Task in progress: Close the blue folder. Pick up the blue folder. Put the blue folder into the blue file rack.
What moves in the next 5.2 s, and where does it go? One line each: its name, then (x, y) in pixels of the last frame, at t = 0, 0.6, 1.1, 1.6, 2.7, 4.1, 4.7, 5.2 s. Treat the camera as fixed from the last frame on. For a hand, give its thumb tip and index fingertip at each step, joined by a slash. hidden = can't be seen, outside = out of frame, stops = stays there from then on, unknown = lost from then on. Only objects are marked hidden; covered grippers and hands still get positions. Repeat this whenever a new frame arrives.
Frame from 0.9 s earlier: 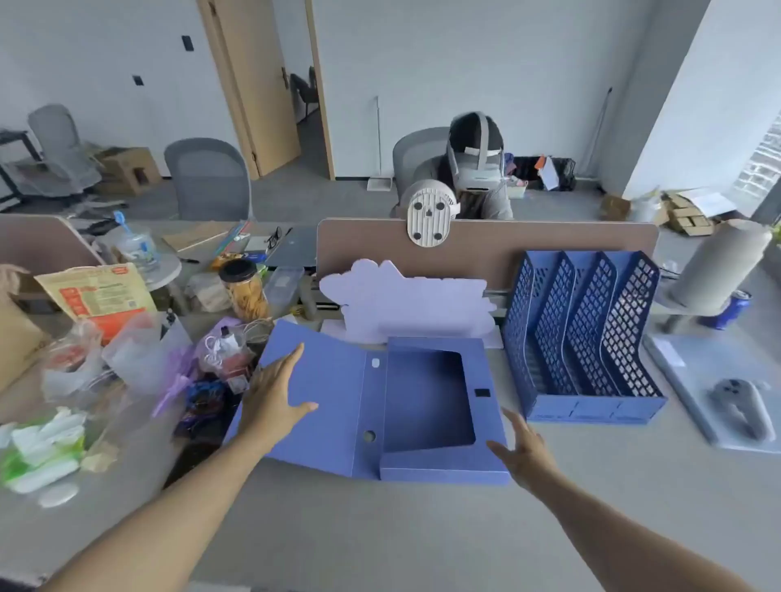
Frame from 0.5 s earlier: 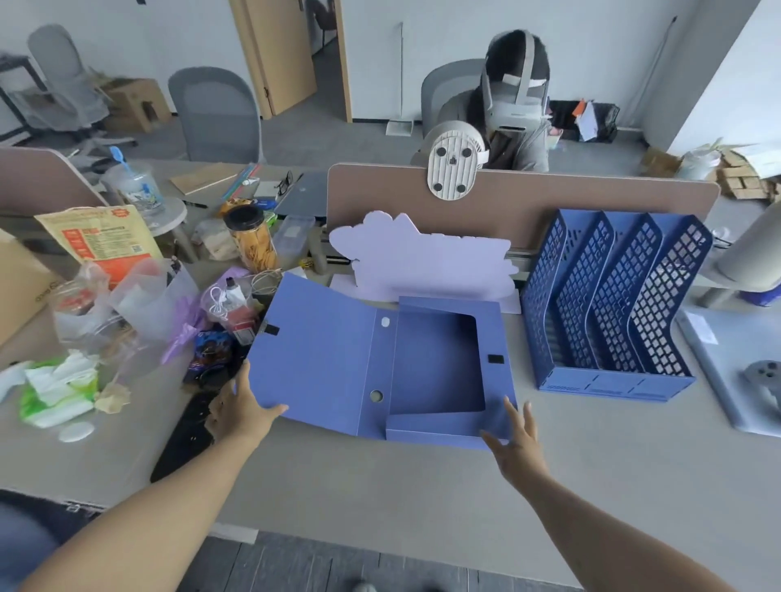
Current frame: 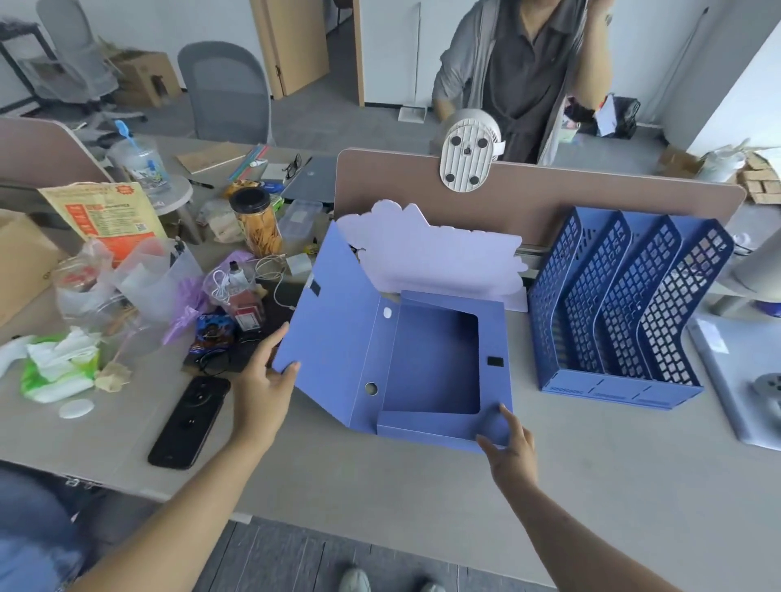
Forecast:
blue box folder: (409, 360) (431, 358) (442, 360) (456, 367) (455, 366) (685, 277) (653, 258) (639, 251)
left hand: (294, 365)/(286, 328) (401, 369)/(406, 349) (428, 382)/(396, 341) (445, 397)/(411, 344) (451, 397)/(425, 331) (697, 224)/(640, 227) (683, 213)/(636, 200) (630, 269)/(617, 218)
right hand: (479, 437)/(498, 407) (419, 327)/(442, 292) (493, 396)/(499, 358) (493, 415)/(509, 384) (488, 382)/(509, 369) (687, 289)/(775, 209) (631, 286)/(713, 248) (606, 315)/(657, 294)

